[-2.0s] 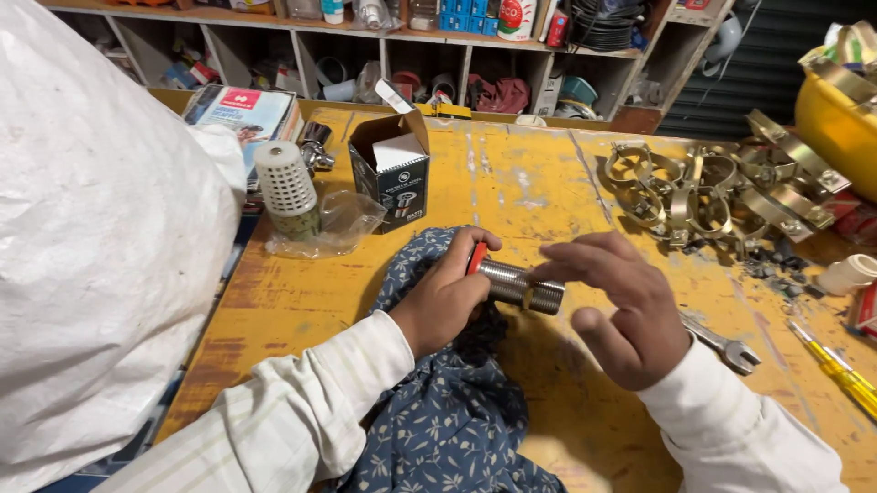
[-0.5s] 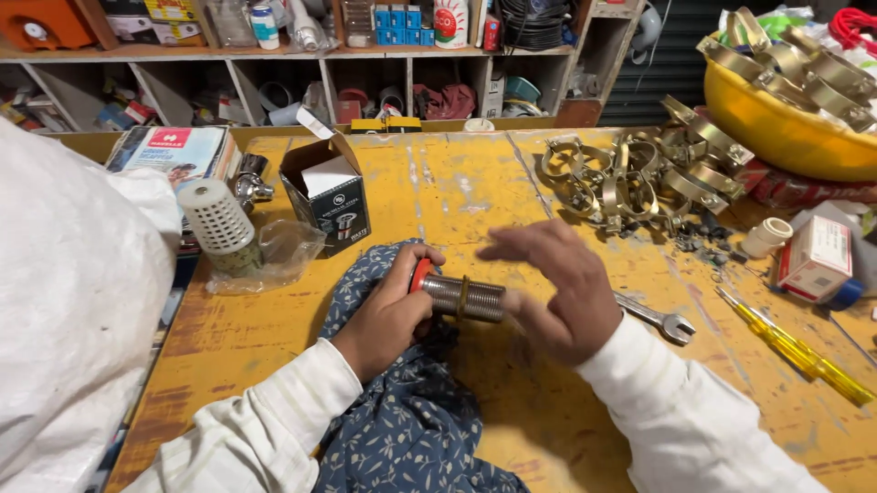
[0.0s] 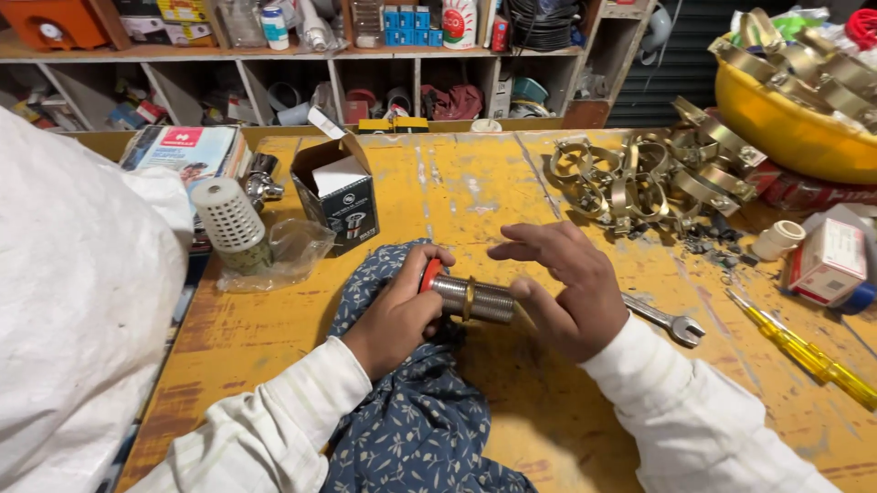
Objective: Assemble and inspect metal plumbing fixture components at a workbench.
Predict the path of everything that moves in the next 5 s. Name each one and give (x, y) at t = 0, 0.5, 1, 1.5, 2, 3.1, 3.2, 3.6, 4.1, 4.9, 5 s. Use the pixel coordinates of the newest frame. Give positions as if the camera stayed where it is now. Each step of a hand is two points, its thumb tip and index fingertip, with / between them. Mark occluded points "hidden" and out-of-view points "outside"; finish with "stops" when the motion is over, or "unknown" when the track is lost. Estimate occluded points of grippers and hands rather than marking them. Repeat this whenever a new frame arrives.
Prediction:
threaded steel drain fitting with red washer: (467, 296) (470, 296) (335, 329) (416, 302) (470, 310) (478, 316) stops
brass ring nut: (469, 299) (470, 296) (418, 331) (458, 305) (457, 311) (449, 308) (450, 307) (458, 314) stops
left hand: (436, 300)/(451, 267) (442, 300)/(455, 268) (314, 353)/(330, 297) (402, 317)/(416, 275) (440, 326)/(455, 277) (442, 326)/(457, 278) (443, 327)/(456, 276) (450, 339)/(461, 276) (447, 336)/(457, 278) stops
right hand: (512, 280)/(512, 228) (516, 274)/(511, 226) (441, 346)/(431, 273) (482, 309)/(479, 243) (484, 339)/(470, 268) (498, 302)/(488, 251) (527, 264)/(523, 231) (512, 291)/(493, 259) (513, 298)/(495, 256) (505, 326)/(481, 271) (543, 304)/(496, 268)

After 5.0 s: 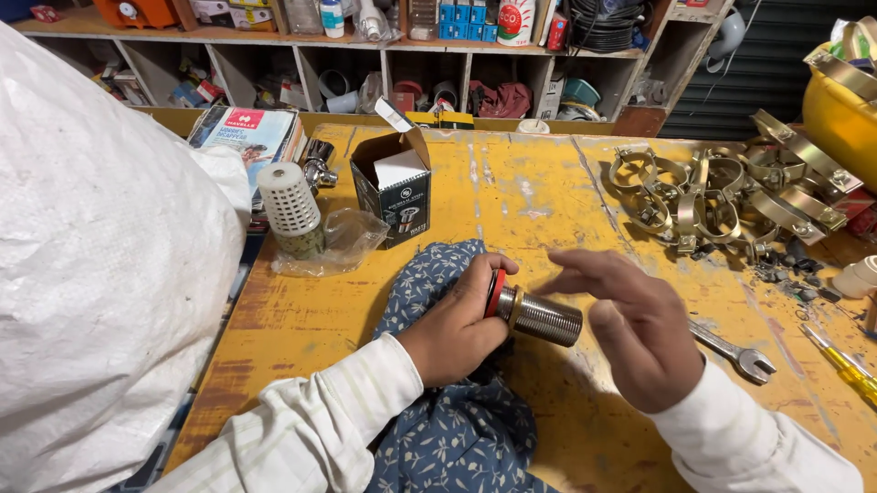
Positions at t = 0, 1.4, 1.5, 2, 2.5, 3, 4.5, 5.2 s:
brass ring nut: (515, 308) (523, 307) (524, 307) (522, 307) (527, 312) (526, 310) (535, 311) (542, 309)
right hand: (611, 304)/(558, 264) (519, 328)/(525, 289) (520, 328)/(528, 289) (522, 329)/(543, 277) (528, 316)/(522, 303) (525, 343)/(539, 263) (571, 302)/(553, 255) (615, 260)/(589, 232)

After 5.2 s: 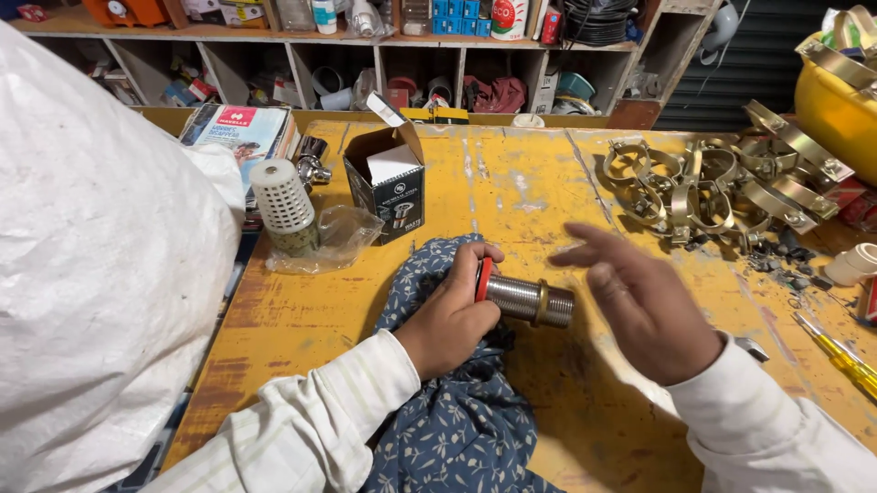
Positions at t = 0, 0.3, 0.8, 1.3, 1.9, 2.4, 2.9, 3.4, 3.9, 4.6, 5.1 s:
threaded steel drain fitting with red washer: (525, 297) (520, 295) (515, 281) (512, 282) (511, 282) (511, 283) (510, 283) (508, 281) (476, 246) (453, 252) (459, 256)
brass ring nut: (540, 303) (541, 301) (537, 284) (540, 287) (544, 286) (550, 287) (553, 288) (564, 285) (599, 255) (552, 310) (563, 325)
steel open-ended wrench: (747, 348) (747, 348) (747, 348) (747, 348) (747, 348) (747, 348) (747, 348) (747, 348) (747, 348) (747, 348) (652, 292)
left hand: (489, 306)/(496, 259) (486, 306)/(496, 257) (480, 301)/(487, 250) (480, 301)/(487, 251) (477, 304)/(485, 252) (478, 303)/(484, 253) (477, 303)/(485, 252) (477, 301)/(482, 252) (458, 269)/(448, 231) (452, 291)/(422, 218) (535, 323)/(540, 308)
right hand: (613, 252)/(586, 224) (573, 271)/(566, 231) (540, 308)/(550, 237) (543, 309)/(555, 241) (553, 277)/(549, 248) (566, 273)/(566, 239) (566, 281)/(579, 237) (558, 311)/(563, 234) (586, 277)/(596, 224) (551, 341)/(546, 295) (639, 283)/(644, 265)

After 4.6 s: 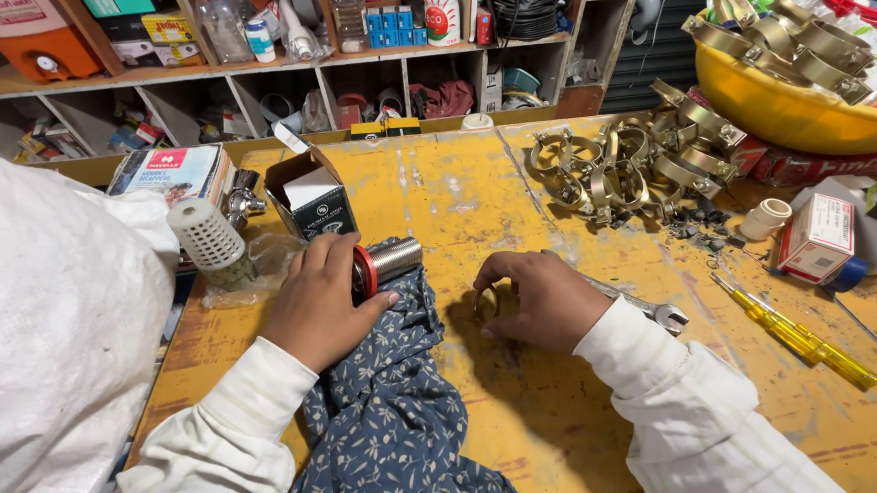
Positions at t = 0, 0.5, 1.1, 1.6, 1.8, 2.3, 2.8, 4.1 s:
steel open-ended wrench: (623, 297) (575, 273) (573, 267) (563, 231) (563, 225) (560, 280) (555, 293) (537, 274)
left hand: (390, 299)/(352, 233) (466, 319)/(471, 304) (469, 318)/(470, 286) (480, 289)/(473, 294) (474, 292)/(466, 294) (478, 337)/(475, 293) (478, 340)/(469, 301) (484, 335)/(468, 265)
right hand: (488, 334)/(480, 290) (572, 267)/(576, 249) (571, 289)/(582, 273) (565, 206)/(560, 216) (561, 226)/(561, 231) (562, 291)/(553, 282) (557, 304)/(557, 294) (542, 288)/(541, 276)

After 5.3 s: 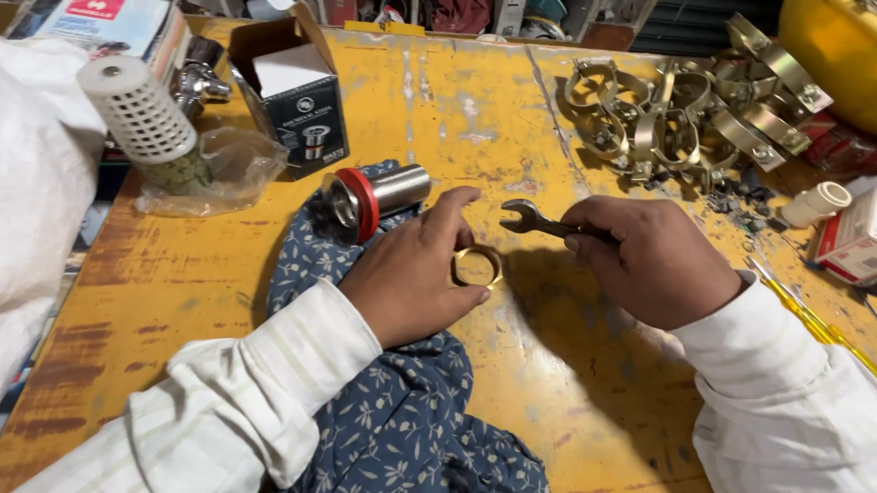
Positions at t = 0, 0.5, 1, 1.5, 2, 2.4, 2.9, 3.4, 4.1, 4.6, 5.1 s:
steel open-ended wrench: (578, 231) (576, 243) (572, 237) (567, 242) (562, 257) (559, 242) (569, 227) (555, 247) (556, 239) (554, 237) (560, 232)
left hand: (481, 292)/(471, 193) (479, 293)/(469, 190) (479, 289)/(471, 196) (487, 298)/(470, 187) (482, 290)/(473, 201) (484, 290)/(467, 191) (472, 295)/(482, 193) (483, 288)/(473, 194) (479, 287)/(464, 188) (482, 286)/(458, 178) (492, 298)/(460, 170)
right hand: (576, 245)/(568, 228) (572, 254)/(564, 237) (570, 256)/(561, 245) (559, 252)/(557, 239) (560, 265)/(551, 256) (550, 256)/(546, 243) (562, 240)/(563, 234) (549, 252)/(548, 240) (547, 254)/(547, 244) (544, 243)/(548, 235) (552, 239)/(556, 231)

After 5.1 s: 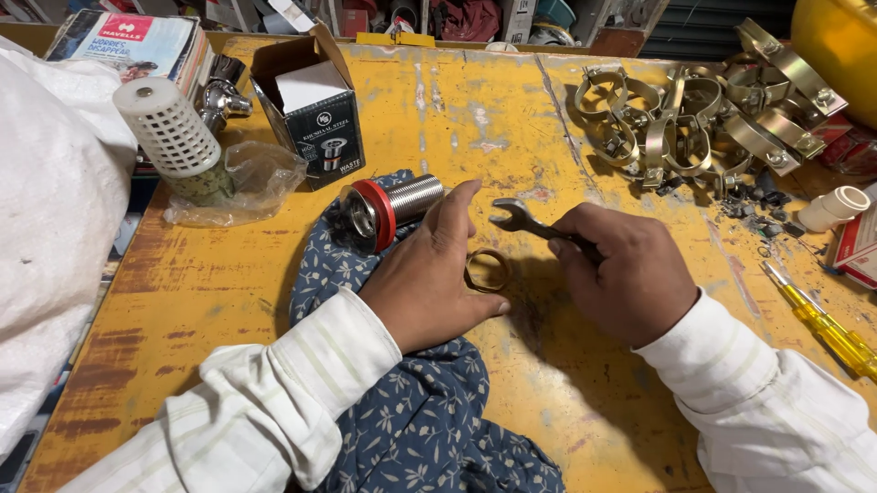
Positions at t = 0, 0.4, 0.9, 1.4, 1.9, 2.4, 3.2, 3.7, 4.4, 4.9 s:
threaded steel drain fitting with red washer: (392, 207) (392, 207) (392, 207) (392, 207) (392, 207) (392, 207) (408, 210) (393, 192) (418, 213) (426, 224)
brass ring nut: (486, 271) (487, 271) (486, 272) (487, 274) (490, 269) (489, 270) (506, 279) (507, 264) (507, 213) (480, 223)
steel open-ended wrench: (569, 238) (559, 246) (572, 240) (563, 249) (566, 243) (592, 229) (620, 243) (662, 276) stops
left hand: (502, 303)/(470, 179) (491, 295)/(467, 180) (481, 297)/(482, 184) (494, 293)/(471, 182) (492, 291)/(472, 179) (495, 292)/(472, 182) (422, 266)/(382, 156) (388, 225)/(355, 154) (373, 177)/(388, 187) (388, 188)/(394, 191)
right hand: (560, 245)/(565, 237) (548, 254)/(550, 246) (558, 251)/(562, 245) (552, 259)/(550, 248) (554, 252)/(557, 242) (582, 238)/(578, 228) (588, 248)/(595, 241) (511, 293)/(514, 237) (520, 228)/(512, 178) (496, 246)/(485, 193)

